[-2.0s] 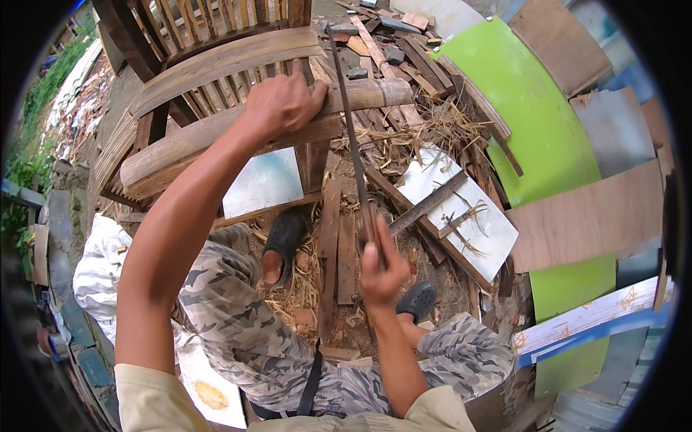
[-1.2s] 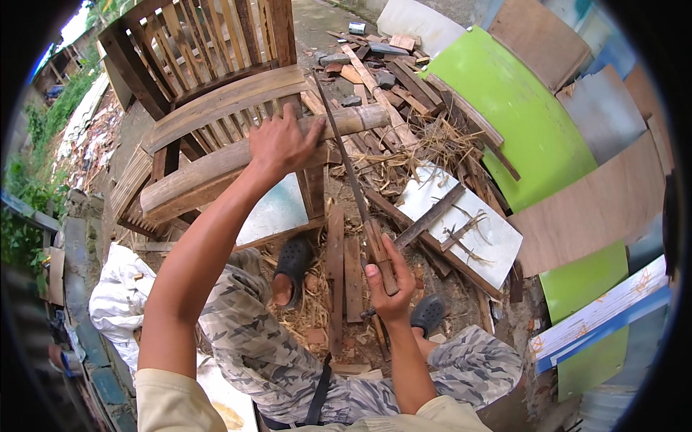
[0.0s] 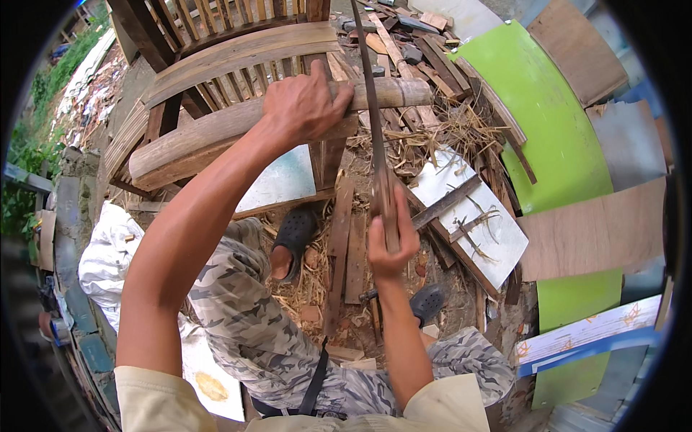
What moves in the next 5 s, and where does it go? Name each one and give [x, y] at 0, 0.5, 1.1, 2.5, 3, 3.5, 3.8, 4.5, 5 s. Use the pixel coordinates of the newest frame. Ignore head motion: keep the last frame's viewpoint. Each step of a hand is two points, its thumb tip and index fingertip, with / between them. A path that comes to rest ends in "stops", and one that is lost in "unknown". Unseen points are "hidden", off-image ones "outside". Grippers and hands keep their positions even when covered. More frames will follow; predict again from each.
hand saw with wooden handle: [376, 127] [376, 137] [376, 156] [383, 109] [376, 104] [374, 123] [380, 123] [372, 172] [435, 233]
left hand: [351, 81]/[312, 84] [351, 83]/[312, 83] [352, 85]/[314, 85] [338, 77]/[285, 112] [335, 80]/[284, 115] [330, 81]/[281, 115] [335, 80]/[287, 113] [331, 79]/[281, 108] [338, 96]/[361, 78]
right hand: [379, 220]/[401, 185] [372, 231]/[391, 201] [377, 246]/[394, 218] [384, 174]/[406, 132] [382, 188]/[402, 145] [374, 213]/[393, 176] [384, 203]/[405, 163] [368, 258]/[385, 230] [422, 314]/[446, 287]

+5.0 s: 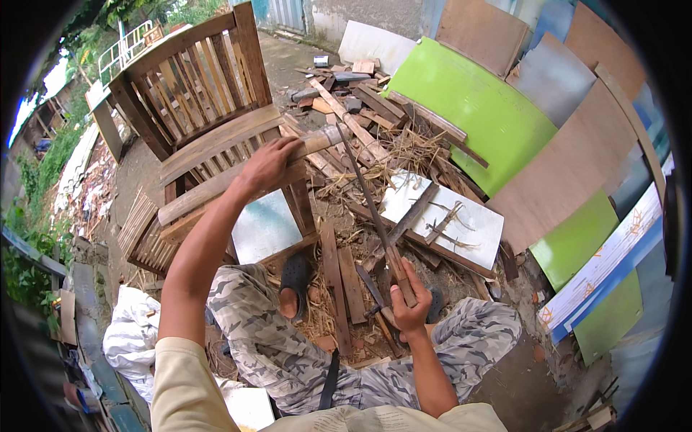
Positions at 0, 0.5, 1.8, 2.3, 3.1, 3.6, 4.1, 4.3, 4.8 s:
hand saw with wooden handle: [378, 221] [357, 227] [338, 216] [339, 216] [337, 203] [335, 210] [367, 245] [391, 254] [388, 258]
left hand: [288, 155]/[300, 138] [301, 174]/[294, 158] [283, 139]/[262, 156] [286, 142]/[263, 161] [287, 145]/[265, 170] [288, 148]/[266, 172] [291, 143]/[269, 164] [290, 145]/[267, 134] [342, 217]/[341, 190]
right hand: [396, 287]/[404, 259] [381, 294]/[387, 266] [355, 278]/[360, 248] [364, 284]/[371, 256] [369, 269]/[369, 238] [365, 273]/[366, 240] [405, 308]/[408, 281] [415, 307]/[419, 284] [407, 309]/[413, 287]

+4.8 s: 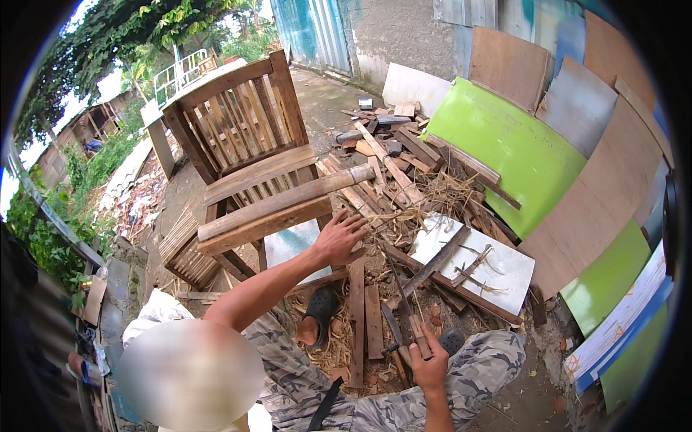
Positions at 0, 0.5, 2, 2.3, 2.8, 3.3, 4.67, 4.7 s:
hand saw with wooden handle: [401, 294] [390, 293] [367, 274] [338, 200] [340, 205] [391, 302] [407, 310] [406, 308]
left hand: [364, 252]/[366, 227] [347, 239]/[347, 210] [315, 184]/[293, 204] [315, 182]/[292, 205] [313, 179]/[291, 202] [314, 181]/[294, 173] [314, 206]/[287, 198] [313, 205]/[286, 197]
right hand: [414, 345]/[424, 324] [405, 343]/[415, 322] [383, 347]/[392, 328] [352, 251]/[360, 231] [349, 251]/[357, 233] [411, 360]/[417, 343] [418, 352]/[426, 340] [418, 351]/[425, 340]

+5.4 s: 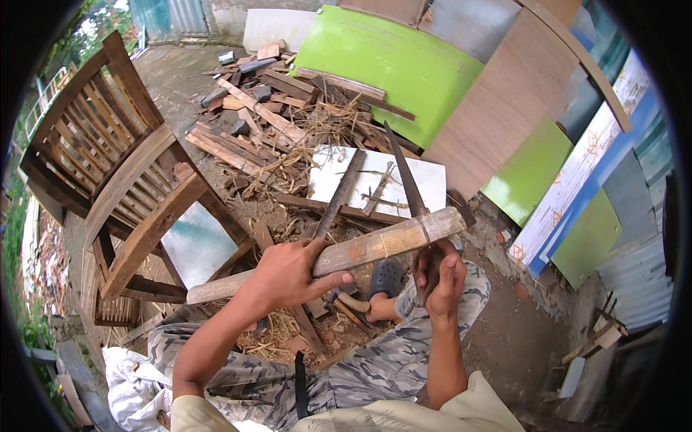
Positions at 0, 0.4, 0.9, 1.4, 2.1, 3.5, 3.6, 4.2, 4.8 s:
short bamboo pole: [328, 260] [386, 274] [434, 289] [441, 286] [354, 227] [167, 203] stops
hand saw with wooden handle: [415, 203] [440, 272] [474, 288] [485, 247] [379, 185] [274, 227] [272, 226] [252, 222] [215, 180]
left hand: [350, 281]/[322, 251] [410, 292]/[391, 257] [451, 305]/[436, 272] [454, 309]/[438, 264] [364, 251]/[344, 194] [184, 171]/[161, 169] [184, 171]/[161, 168] [184, 163]/[162, 159] [184, 159]/[167, 158]
right hand: [451, 255]/[426, 236] [446, 266]/[454, 263] [478, 283]/[475, 287] [488, 290]/[485, 288] [433, 250]/[425, 232] [308, 279]/[307, 247] [305, 279]/[304, 247] [288, 282]/[284, 253] [251, 230]/[248, 205]

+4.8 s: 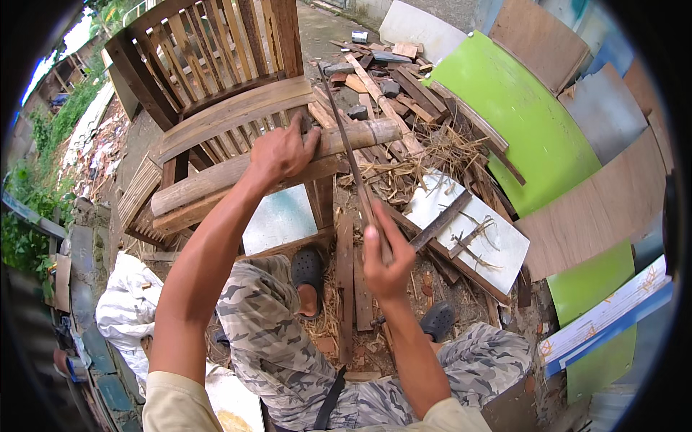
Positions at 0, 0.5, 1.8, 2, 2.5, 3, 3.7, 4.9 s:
hand saw with wooden handle: [356, 173] [358, 160] [379, 248] [359, 153] [402, 250] [421, 244] [417, 248] [400, 242]
left hand: [318, 128]/[293, 115] [317, 127]/[294, 109] [315, 125]/[287, 100] [316, 122]/[289, 96] [316, 126]/[280, 120] [314, 153]/[280, 158] [301, 170]/[300, 132] [318, 168]/[302, 129]
right hand: [374, 244]/[380, 216] [379, 228]/[382, 202] [397, 317]/[400, 289] [381, 212]/[384, 184] [419, 335]/[429, 307] [420, 327]/[440, 300] [414, 330]/[430, 303] [410, 320]/[422, 292]

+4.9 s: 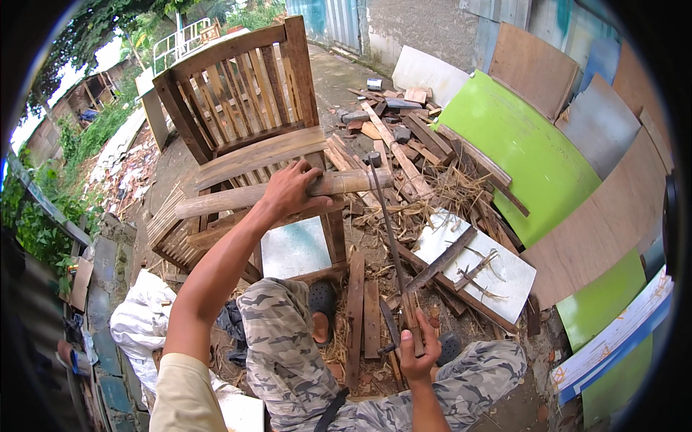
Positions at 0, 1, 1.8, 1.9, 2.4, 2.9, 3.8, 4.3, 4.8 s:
hand saw with wooden handle: [397, 265] [364, 248] [361, 214] [359, 217] [362, 242] [358, 210] [365, 243] [355, 202] [355, 202]
left hand: [330, 204]/[318, 171] [324, 180]/[295, 189] [330, 177]/[299, 203] [329, 177]/[297, 204] [329, 177]/[297, 203] [330, 177]/[299, 197] [314, 217]/[294, 192] [325, 212]/[292, 190] [322, 173]/[292, 197]
right hand: [406, 333]/[418, 310] [376, 312]/[388, 288] [379, 272]/[387, 251] [375, 275]/[384, 253] [378, 307]/[386, 285] [372, 255]/[378, 235] [381, 302]/[390, 277] [369, 246]/[376, 224] [367, 250]/[375, 228]

